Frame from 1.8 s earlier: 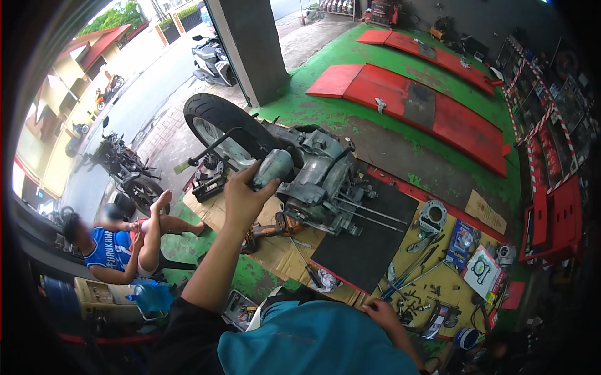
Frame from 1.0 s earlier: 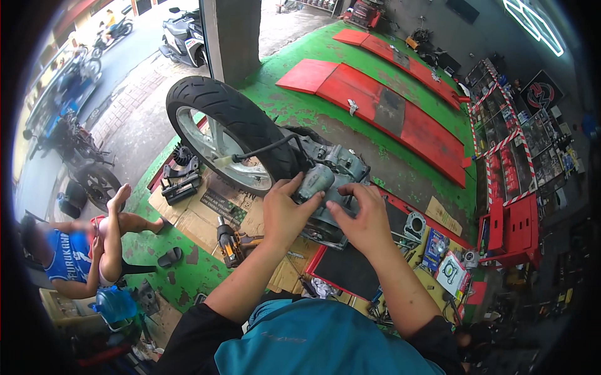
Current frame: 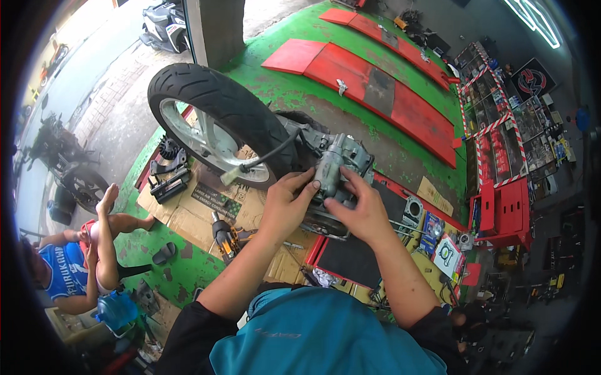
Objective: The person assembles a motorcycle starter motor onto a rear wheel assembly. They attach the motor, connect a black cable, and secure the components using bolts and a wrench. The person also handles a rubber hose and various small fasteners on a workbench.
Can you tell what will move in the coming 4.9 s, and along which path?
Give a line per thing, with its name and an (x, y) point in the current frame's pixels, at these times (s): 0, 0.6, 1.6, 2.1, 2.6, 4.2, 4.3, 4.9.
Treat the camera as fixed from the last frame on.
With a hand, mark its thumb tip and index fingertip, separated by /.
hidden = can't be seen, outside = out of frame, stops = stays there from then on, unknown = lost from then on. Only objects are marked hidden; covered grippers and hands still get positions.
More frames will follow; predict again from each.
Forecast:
left hand: (316, 184)/(312, 170) (310, 186)/(313, 170) (319, 200)/(312, 175) (309, 207)/(301, 182) (309, 206)/(301, 180) (307, 198)/(306, 174) (307, 198)/(306, 173) (309, 208)/(306, 177)
right hand: (330, 204)/(344, 168) (329, 207)/(342, 176) (330, 213)/(338, 186) (322, 213)/(333, 183) (321, 213)/(332, 184) (323, 198)/(350, 140) (323, 198)/(350, 140) (329, 200)/(348, 145)

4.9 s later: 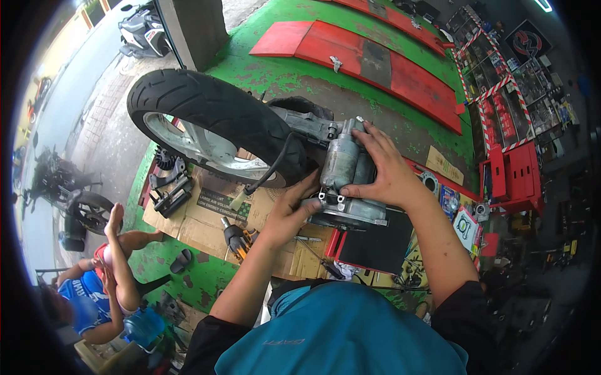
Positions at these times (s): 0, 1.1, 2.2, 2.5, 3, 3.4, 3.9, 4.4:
silver cylindrical starter motor: (340, 162) (321, 149) stops
black cable with ring terminals: hidden (468, 264) (468, 264) (460, 265) (449, 266) (456, 266) (491, 262) (517, 274)
left hand: (323, 206)/(316, 171) (259, 216)/(248, 204) (400, 280)/(407, 262) (398, 280)/(405, 263) (395, 281)/(401, 263) (403, 277)/(410, 259) (414, 274)/(422, 257) (416, 276)/(425, 259)
right hand: (345, 195)/(358, 131) (415, 274)/(417, 271) (430, 282)/(434, 277) (467, 263)/(469, 262) (461, 260)/(462, 258) (473, 257)/(473, 257) (509, 262)/(506, 261) (528, 277)/(530, 273)

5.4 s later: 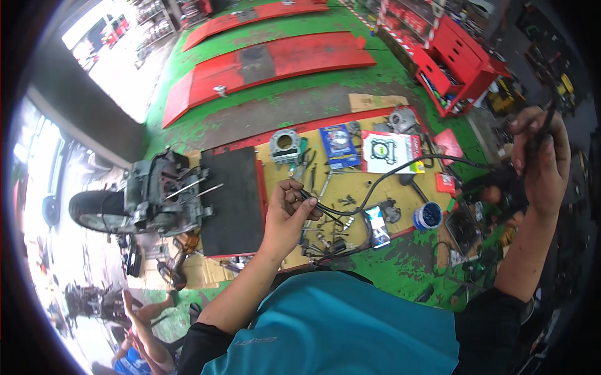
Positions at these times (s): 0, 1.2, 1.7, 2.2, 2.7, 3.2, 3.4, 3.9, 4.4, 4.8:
black cable with ring terminals: (413, 161) (303, 122) (336, 148) (361, 156) (298, 124) (270, 142) (258, 160) (255, 168) (245, 165) (196, 185)
left hand: (313, 201)/(300, 186) (214, 143)/(198, 116) (265, 141)/(255, 116) (263, 158)/(249, 137) (300, 187)/(286, 139) (221, 120)/(225, 117) (191, 139)/(203, 137) (205, 182)/(198, 167) (195, 195)/(177, 172) (168, 220)/(165, 204)
right hand: (551, 138)/(532, 123) (396, 139)/(365, 116) (364, 162)/(355, 142) (355, 133)/(340, 96) (313, 99)/(293, 88) (287, 204)/(295, 124) (301, 199)/(315, 117) (318, 175)/(302, 116) (309, 149)/(299, 120) (235, 147)/(247, 135)

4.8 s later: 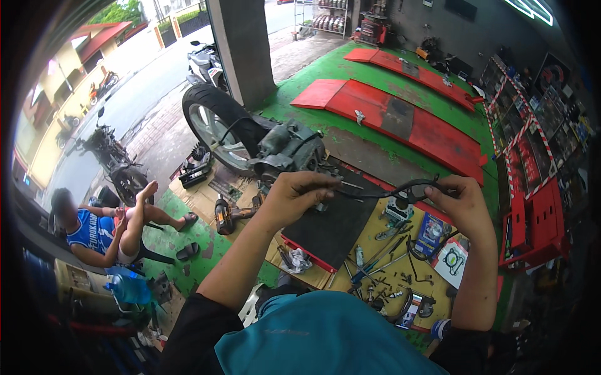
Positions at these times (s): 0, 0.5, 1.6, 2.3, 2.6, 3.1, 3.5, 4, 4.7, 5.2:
black cable with ring terminals: (383, 195) (321, 160) (312, 142) (317, 133) (334, 137) (326, 135) (330, 137) (315, 137) (295, 132) (278, 123)
left hand: (326, 194)/(335, 182) (268, 173)/(273, 164) (267, 164)/(271, 158) (264, 163)/(266, 158) (264, 163)/(265, 159) (257, 162)/(261, 159) (254, 163)/(258, 158) (244, 160)/(246, 156) (228, 152)/(232, 148) (218, 146)/(219, 142)
right hand: (426, 195)/(431, 193) (343, 160)/(354, 156) (324, 138)/(339, 138) (342, 150)/(361, 130) (399, 205)/(425, 189) (403, 298)/(417, 293) (396, 301)/(411, 294) (387, 304)/(398, 299) (388, 310)/(392, 307) (390, 301)/(400, 296)

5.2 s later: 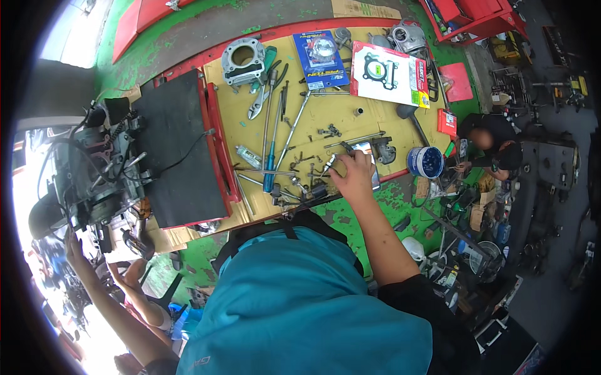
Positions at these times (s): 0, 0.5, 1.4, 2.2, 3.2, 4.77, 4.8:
black cable with ring terminals: (73, 142) (69, 152) (61, 156) (59, 155) (57, 153) (59, 145) (60, 147)
small dark bolt: hidden hidden hidden (332, 134) (303, 166) (319, 139) (323, 137)
right hand: (333, 172)/(340, 158) (326, 177)/(332, 159) (337, 143)/(342, 140) (332, 136)/(337, 136) (308, 172)/(303, 165) (316, 141)/(317, 134) (319, 138)/(320, 131)

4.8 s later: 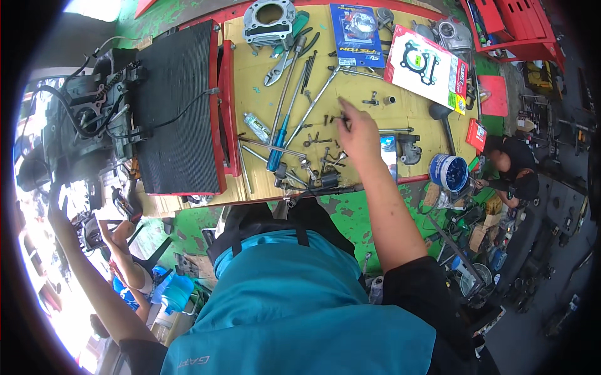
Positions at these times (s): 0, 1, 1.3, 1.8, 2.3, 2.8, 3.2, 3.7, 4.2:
black cable with ring terminals: (58, 96) (57, 96) (58, 98) (56, 99) (55, 99) (56, 99) (57, 101) (58, 95) (71, 83)
small dark bolt: (345, 121) (344, 177) (340, 171) (344, 169) (337, 135) (315, 137) (383, 100) (380, 86) (377, 96)
left hand: (53, 198)/(54, 183) (52, 197)/(54, 181) (52, 198)/(54, 182) (53, 198)/(54, 181) (53, 198)/(55, 185) (53, 199)/(55, 183) (55, 201)/(56, 186) (55, 197)/(58, 183) (75, 190)/(70, 178)
right hand: (340, 121)/(342, 114) (345, 182)/(347, 172) (345, 180)/(344, 170) (350, 175)/(349, 170) (344, 141)/(346, 137) (306, 137)/(313, 135) (376, 100)/(380, 96) (375, 88)/(376, 84) (391, 92)/(384, 76)

